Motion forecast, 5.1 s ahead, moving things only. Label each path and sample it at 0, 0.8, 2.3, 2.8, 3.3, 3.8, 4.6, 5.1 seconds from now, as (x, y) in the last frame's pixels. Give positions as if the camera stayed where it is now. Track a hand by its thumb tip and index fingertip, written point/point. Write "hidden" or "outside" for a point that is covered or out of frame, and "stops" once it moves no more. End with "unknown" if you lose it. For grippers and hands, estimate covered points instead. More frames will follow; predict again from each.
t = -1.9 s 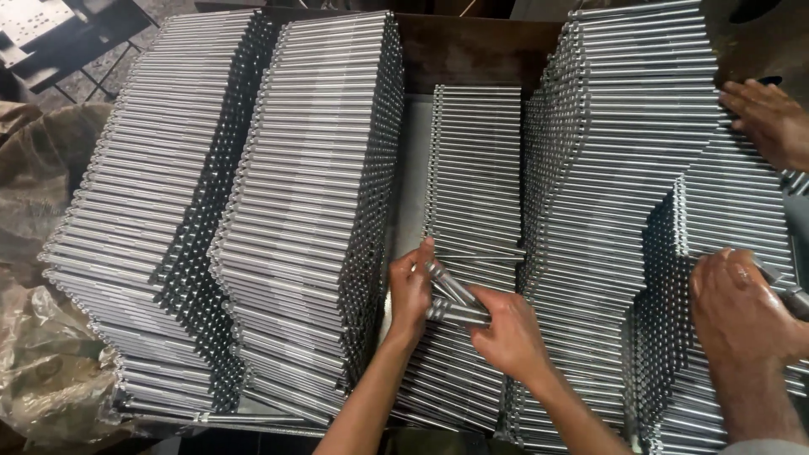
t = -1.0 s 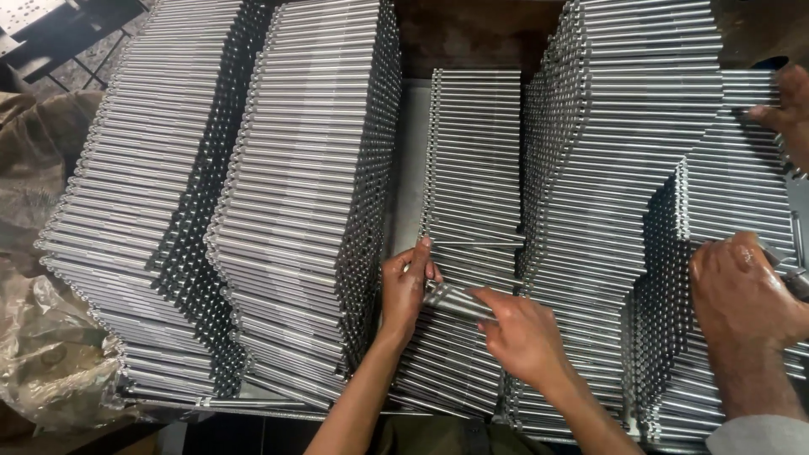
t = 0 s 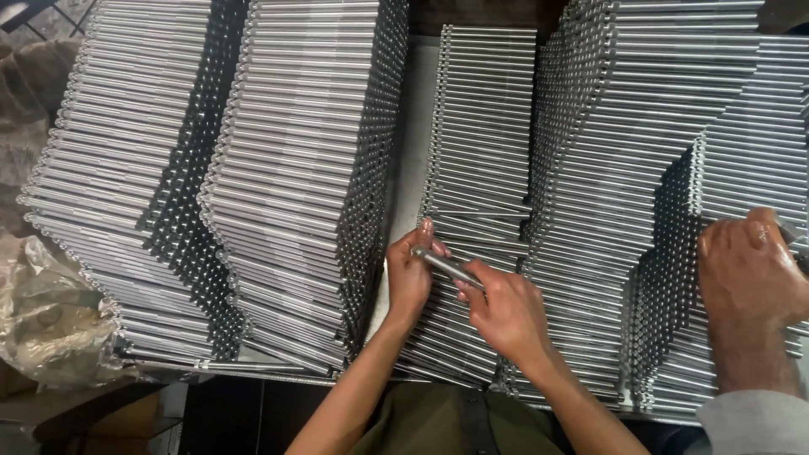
small metal ring gauge: (415, 252) (407, 257) (412, 219) (425, 198) (425, 195) (422, 191) (428, 195) (427, 202)
bunch of steel rods: (453, 270) (451, 276) (481, 221) hidden hidden hidden hidden hidden
left hand: (427, 220)/(443, 253) (417, 222)/(432, 258) (436, 203)/(432, 188) (444, 197)/(428, 156) (443, 193)/(428, 152) (439, 190)/(425, 151) (445, 194)/(429, 151) (440, 207)/(424, 165)
right hand: (465, 288)/(460, 287) (469, 291)/(462, 289) (466, 255)/(468, 214) (487, 211)/(529, 175) (499, 207)/(543, 167) (497, 201)/(537, 158) (491, 209)/(539, 167) (491, 227)/(536, 176)

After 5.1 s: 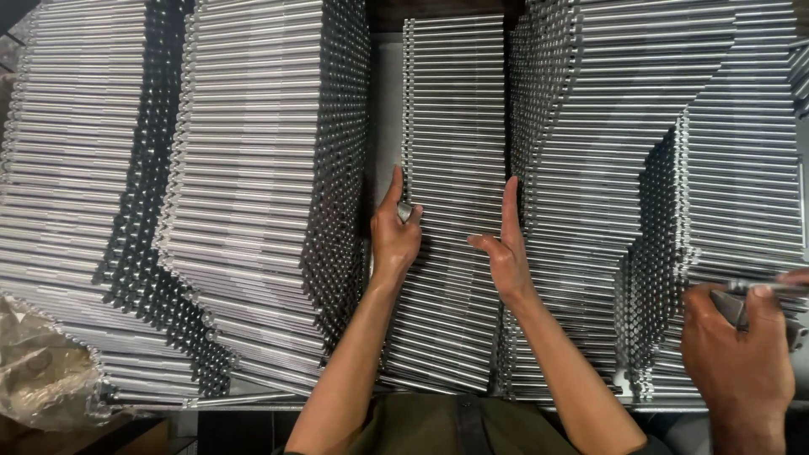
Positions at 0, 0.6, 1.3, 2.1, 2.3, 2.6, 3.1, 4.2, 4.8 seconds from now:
small metal ring gauge: (404, 211) (409, 169) (396, 268) (393, 309) (397, 290) (390, 269) (391, 281) (376, 284) (386, 283)
bunch of steel rods: hidden hidden (543, 200) (536, 203) (530, 245) (476, 274) (438, 307) (456, 289) (446, 306)
left hand: (419, 214)/(398, 173) (424, 168)/(404, 129) (423, 256)/(428, 250) (380, 265)/(406, 301) (387, 257)/(411, 282) (370, 246)/(401, 259) (403, 249)/(416, 284) (381, 259)/(404, 280) (395, 257)/(413, 291)
right hand: (471, 235)/(513, 176) (468, 185)/(509, 133) (516, 222)/(562, 178) (537, 214)/(541, 190) (507, 232)/(513, 211) (435, 292)/(443, 284) (436, 334)/(446, 342) (497, 319)/(474, 285) (447, 335)/(441, 323)

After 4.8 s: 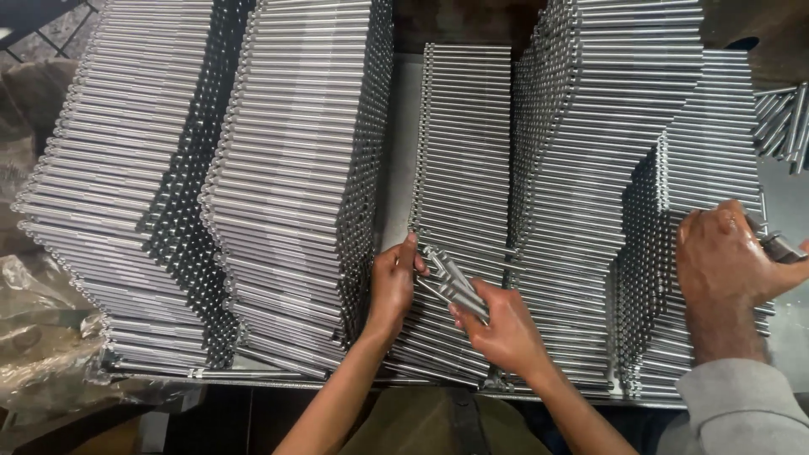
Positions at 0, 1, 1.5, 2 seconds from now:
left hand: (411, 236)/(424, 269) (392, 236)/(414, 263) (419, 241)/(423, 276) (394, 248)/(412, 253)
right hand: (455, 309)/(449, 299) (455, 310)/(446, 287) (450, 312)/(455, 338) (494, 309)/(459, 271)

